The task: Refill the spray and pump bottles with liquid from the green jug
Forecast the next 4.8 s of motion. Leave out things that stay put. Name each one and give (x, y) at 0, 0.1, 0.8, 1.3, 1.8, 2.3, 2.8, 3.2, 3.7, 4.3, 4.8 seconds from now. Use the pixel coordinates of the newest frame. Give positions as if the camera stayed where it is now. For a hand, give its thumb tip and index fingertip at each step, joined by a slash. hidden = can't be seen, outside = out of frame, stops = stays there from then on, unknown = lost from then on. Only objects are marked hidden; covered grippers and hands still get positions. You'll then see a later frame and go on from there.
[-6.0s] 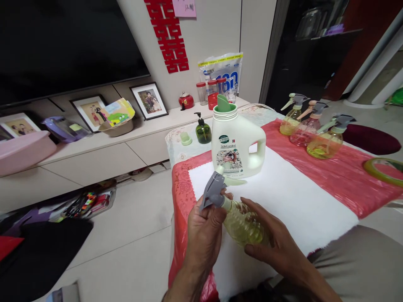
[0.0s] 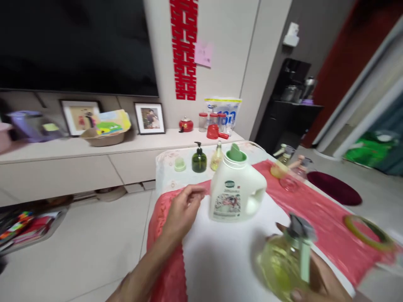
round yellow-green spray bottle: (282, 267) (275, 278) outside outside (259, 278) (304, 222) (273, 149) (262, 150) (257, 150) (255, 147) (254, 139)
grey spray head with green trigger: (302, 234) (288, 235) (275, 257) (262, 241) (249, 243) (194, 220) (203, 227) (205, 227) (206, 228) stops
left hand: (202, 193)/(208, 190) (217, 216)/(226, 212) outside/(250, 217) (285, 281)/(230, 207) (267, 259)/(216, 214) (202, 222)/(186, 212) (213, 233)/(197, 223) (215, 234)/(199, 223) (216, 235)/(202, 226) (218, 235)/(204, 226) (219, 237)/(208, 225)
right hand: (295, 293)/(276, 235) outside/(265, 239) outside/(251, 280) outside/(247, 243) (249, 301)/(249, 231) (290, 234)/(303, 190) (273, 160)/(267, 129) (273, 157)/(253, 133) (272, 150)/(249, 134) (274, 146)/(247, 137) (268, 140)/(247, 138)

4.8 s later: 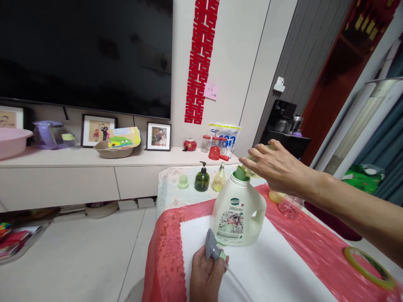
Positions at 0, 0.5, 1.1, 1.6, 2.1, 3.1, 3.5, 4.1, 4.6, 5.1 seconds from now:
round yellow-green spray bottle: (254, 164) (254, 161) (257, 159) (272, 180) outside outside outside outside outside outside
grey spray head with green trigger: (213, 247) (214, 247) (215, 246) (214, 247) (193, 242) (222, 262) (222, 262) (226, 263) (230, 262) (232, 275)
left hand: (224, 255)/(211, 245) (225, 255)/(213, 248) (226, 256)/(217, 250) (220, 250)/(218, 250) (199, 248)/(196, 240) (235, 277)/(230, 264) (237, 280)/(231, 265) (237, 282)/(233, 265) (240, 280)/(230, 259) (243, 284)/(234, 261)
right hand: (265, 166)/(249, 163) (265, 162)/(244, 160) (259, 162)/(246, 161) (276, 189)/(263, 162) outside/(270, 267) outside/(253, 268) outside/(250, 269) outside/(250, 269) outside/(251, 270) outside/(251, 271)

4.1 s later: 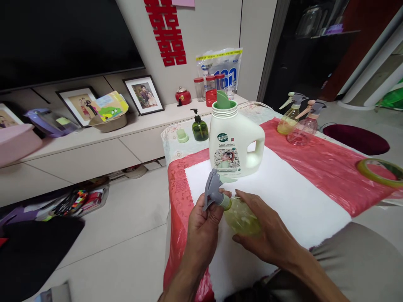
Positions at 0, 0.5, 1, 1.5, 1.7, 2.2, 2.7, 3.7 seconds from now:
grey spray head with green trigger: (214, 190) (217, 190) (216, 199) (209, 201) (207, 201) (211, 196) (212, 194) (215, 192)
left hand: (223, 202)/(223, 191) (225, 201)/(220, 187) (224, 204)/(221, 189) (222, 208)/(221, 196) (226, 217)/(221, 195) (225, 211)/(222, 198) (231, 207)/(225, 191) (229, 207)/(223, 195)
right hand: (238, 229)/(238, 192) (237, 229)/(240, 192) (236, 232)/(239, 193) (236, 239)/(237, 195) (233, 241)/(235, 195) (234, 238)/(237, 195) (234, 230)/(240, 195) (231, 225)/(242, 195)

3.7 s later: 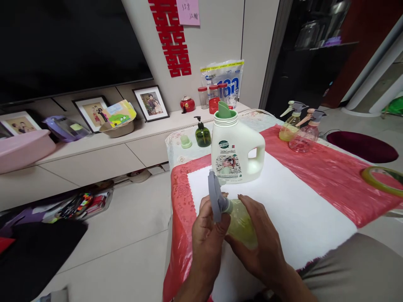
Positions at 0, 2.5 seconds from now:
round yellow-green spray bottle: (241, 222) (207, 145)
grey spray head with green trigger: (216, 197) (204, 130)
left hand: (229, 212)/(224, 200) (206, 136)/(204, 134)
right hand: (231, 231)/(242, 200) (306, 170)/(313, 162)

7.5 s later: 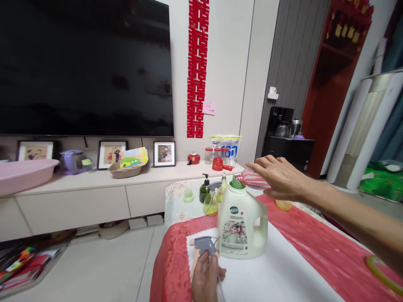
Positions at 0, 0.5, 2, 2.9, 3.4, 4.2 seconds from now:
clear pink spray bottle: (256, 180) (253, 177) (250, 166) outside outside outside
grey spray head with pink trigger: (205, 245) (204, 245) (204, 247) (189, 245) (189, 240) (174, 241)
left hand: (215, 252)/(210, 252) (214, 252)/(210, 252) (214, 253)/(210, 252) (197, 248)/(197, 248) (196, 247)/(196, 244) (183, 247)/(176, 244)
right hand: (269, 184)/(248, 168) (270, 178)/(245, 168) (249, 169)/(239, 168) outside/(286, 280) outside/(265, 294) outside/(266, 297)

